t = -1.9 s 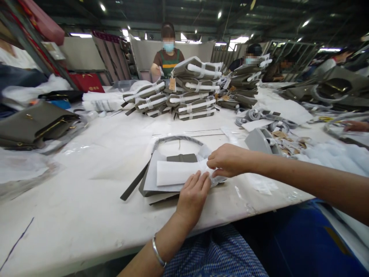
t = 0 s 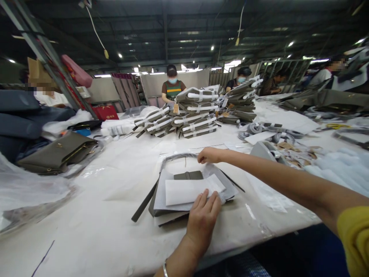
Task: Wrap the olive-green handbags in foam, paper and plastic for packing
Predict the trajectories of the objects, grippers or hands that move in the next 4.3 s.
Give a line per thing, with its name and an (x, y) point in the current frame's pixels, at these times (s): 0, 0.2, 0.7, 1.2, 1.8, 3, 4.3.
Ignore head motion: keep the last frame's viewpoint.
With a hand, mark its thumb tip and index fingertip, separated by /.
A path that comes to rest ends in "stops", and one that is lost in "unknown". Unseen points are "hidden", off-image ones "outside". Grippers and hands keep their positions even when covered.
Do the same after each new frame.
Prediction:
olive-green handbag with white foam padding: (189, 191) (188, 192) (187, 192) (187, 190) (192, 185) (187, 177) (195, 168)
white tissue paper strip: (213, 183) (215, 184) (216, 184) (216, 186) (214, 178) (200, 159) (206, 149)
white tissue paper strip: hidden hidden hidden hidden hidden (253, 170) (227, 255)
left hand: (216, 205)/(219, 199) (216, 206)/(219, 200) (213, 206)/(219, 201) (212, 205)/(219, 199) (183, 208)/(189, 190) (176, 204)/(175, 188) (179, 194)/(179, 177)
right hand: (201, 169)/(200, 167) (213, 190)/(196, 168) (211, 188)/(198, 169) (207, 176)/(201, 173) (226, 194)/(211, 184) (258, 180)/(253, 173) (191, 204)/(189, 187)

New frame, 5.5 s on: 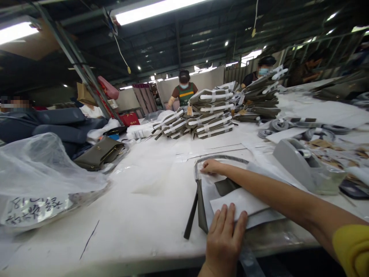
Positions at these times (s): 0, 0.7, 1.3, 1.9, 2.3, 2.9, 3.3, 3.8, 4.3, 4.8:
olive-green handbag with white foam padding: (234, 200) (238, 198) (243, 197) (239, 199) (239, 202) (239, 196) (241, 198) (242, 196) (242, 195) (240, 193)
white tissue paper strip: (206, 173) (209, 165) (227, 212) (229, 212) (225, 212) (227, 214) (231, 222) (242, 243) (250, 260) (234, 218)
left hand: (240, 225)/(246, 214) (238, 224)/(244, 212) (238, 231)/(230, 214) (232, 231)/(234, 214) (230, 232)/(234, 216) (231, 231)/(236, 216) (235, 232)/(237, 215) (235, 228)/(235, 209) (229, 224)/(235, 208) (231, 224)/(236, 209)
right hand: (200, 169)/(203, 171) (204, 159)/(205, 158) (236, 212)/(223, 211) (233, 193)/(226, 193) (212, 187)/(212, 192) (247, 223)/(233, 215) (251, 257)/(238, 248) (265, 273)/(251, 268) (266, 269)/(254, 270) (254, 226)/(243, 228)

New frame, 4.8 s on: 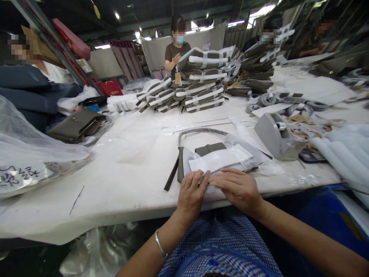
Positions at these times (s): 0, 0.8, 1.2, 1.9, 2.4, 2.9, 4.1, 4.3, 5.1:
olive-green handbag with white foam padding: (216, 159) (210, 160) (211, 159) (212, 158) (213, 159) (214, 159) (206, 160) (206, 161) (203, 161)
white tissue paper strip: (242, 154) (236, 151) (238, 151) (241, 151) (242, 151) (243, 151) (231, 147) hidden hidden
white tissue paper strip: (206, 178) (200, 169) (201, 167) (199, 165) (200, 165) (200, 166) (199, 167) stops
left hand: (204, 184)/(209, 172) (201, 185)/(204, 178) (200, 183)/(206, 171) (202, 184)/(206, 171) (200, 184)/(206, 171) (201, 183)/(204, 170) (203, 186)/(199, 164) (207, 192)/(198, 164) (207, 183)/(197, 169)
right hand: (220, 183)/(211, 185) (202, 166)/(203, 166) (205, 161)/(205, 161) unknown

